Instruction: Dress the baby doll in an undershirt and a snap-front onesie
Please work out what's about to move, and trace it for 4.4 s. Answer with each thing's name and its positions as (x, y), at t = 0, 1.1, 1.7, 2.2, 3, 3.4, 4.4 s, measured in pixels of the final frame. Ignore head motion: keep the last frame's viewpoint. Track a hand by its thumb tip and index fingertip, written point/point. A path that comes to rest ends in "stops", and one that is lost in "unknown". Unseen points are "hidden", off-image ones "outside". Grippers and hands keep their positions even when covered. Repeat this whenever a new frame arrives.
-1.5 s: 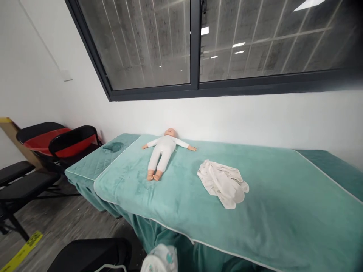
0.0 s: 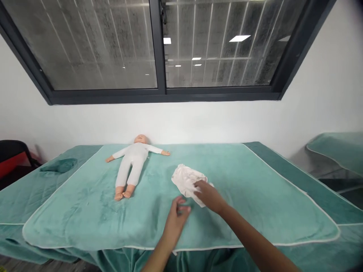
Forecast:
white printed snap-front baby shirt: (186, 184) (174, 188) (167, 198) (182, 167) (190, 174) (186, 180) (185, 164)
crumpled white printed baby garment: (196, 181) (256, 180) (259, 188) stops
left hand: (187, 209)/(184, 200) (150, 172)/(150, 170) (139, 164)/(134, 151) (165, 153)/(171, 145) (180, 160)/(177, 161) (173, 155)/(173, 152) (172, 156)/(174, 154)
right hand: (196, 193)/(193, 190) (265, 166)/(262, 161) (177, 168)/(171, 167) (196, 147)/(189, 146) (225, 178)/(226, 170) (189, 156)/(185, 155) (193, 157)/(191, 157)

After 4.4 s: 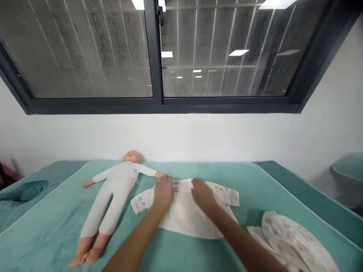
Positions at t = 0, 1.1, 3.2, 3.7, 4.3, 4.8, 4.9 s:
white printed snap-front baby shirt: (186, 209) (183, 198) (182, 198) (183, 196) (184, 201) stops
left hand: (169, 187)/(171, 183) (176, 180)/(175, 173) unknown
right hand: (197, 189)/(194, 187) (189, 181)/(190, 172) (190, 188)/(188, 185) (203, 176)/(202, 175) (222, 183)/(226, 182) (224, 173)/(227, 169) (222, 173)/(225, 169)

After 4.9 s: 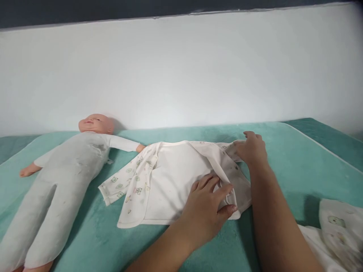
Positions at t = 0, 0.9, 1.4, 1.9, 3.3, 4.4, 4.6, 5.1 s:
left hand: (238, 209)/(236, 188) (238, 223)/(232, 220) (240, 225)/(237, 222) (251, 234)/(247, 220) (243, 222)/(245, 214) (244, 214)/(234, 189) (251, 225)/(244, 200) (250, 236)/(260, 218)
right hand: (239, 141)/(243, 133) (217, 153)/(219, 152) (219, 148)/(218, 144) (222, 154)/(223, 147) (224, 157)/(224, 150) (224, 147)/(220, 143) (220, 148)/(211, 142) (227, 149)/(218, 140)

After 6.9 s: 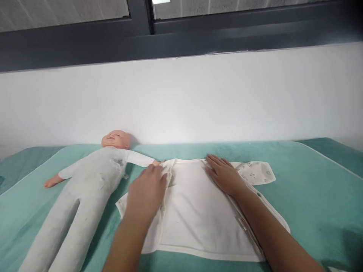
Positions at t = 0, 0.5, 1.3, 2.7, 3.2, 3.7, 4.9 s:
white printed snap-front baby shirt: (196, 206) (193, 206) (207, 203) (207, 201) (208, 201) (197, 210) (203, 209)
left hand: (164, 174)/(164, 173) (168, 185)/(161, 191) (179, 171)/(180, 178) (176, 191)/(170, 192) (174, 202)/(178, 200) (144, 208)/(150, 206) (174, 196)/(181, 199)
right hand: (208, 168)/(205, 158) (204, 173)/(202, 161) (181, 178)/(178, 170) (184, 179)/(181, 168) (186, 174)/(190, 177) (187, 173)/(187, 182) (187, 180)/(183, 177)

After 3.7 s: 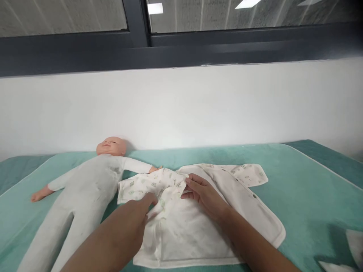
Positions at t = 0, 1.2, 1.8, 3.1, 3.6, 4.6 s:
left hand: (144, 218)/(151, 215) (174, 203)/(181, 205) (164, 208)/(175, 199) (179, 218)/(176, 226) (193, 204)/(191, 207) (177, 202)/(182, 206)
right hand: (186, 178)/(187, 188) (186, 186)/(182, 182) (194, 177)/(190, 174) (185, 191)/(181, 172) (190, 191)/(182, 177) (189, 179)/(190, 183)

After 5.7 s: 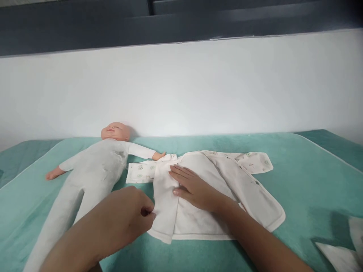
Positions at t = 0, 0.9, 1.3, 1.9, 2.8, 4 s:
baby doll with white cloth body: (98, 168) (98, 168) (98, 168) (94, 174) (206, 176) (218, 186)
white printed snap-front baby shirt: (205, 196) (211, 197) (210, 191) (210, 191) (210, 191) (188, 196)
left hand: (149, 214)/(131, 225) (160, 182)/(159, 183) (117, 184)/(111, 170) (72, 271)/(70, 249) outside (138, 181)/(138, 189)
right hand: (174, 193)/(167, 173) (183, 175)/(179, 165) (138, 153)/(146, 145) unknown

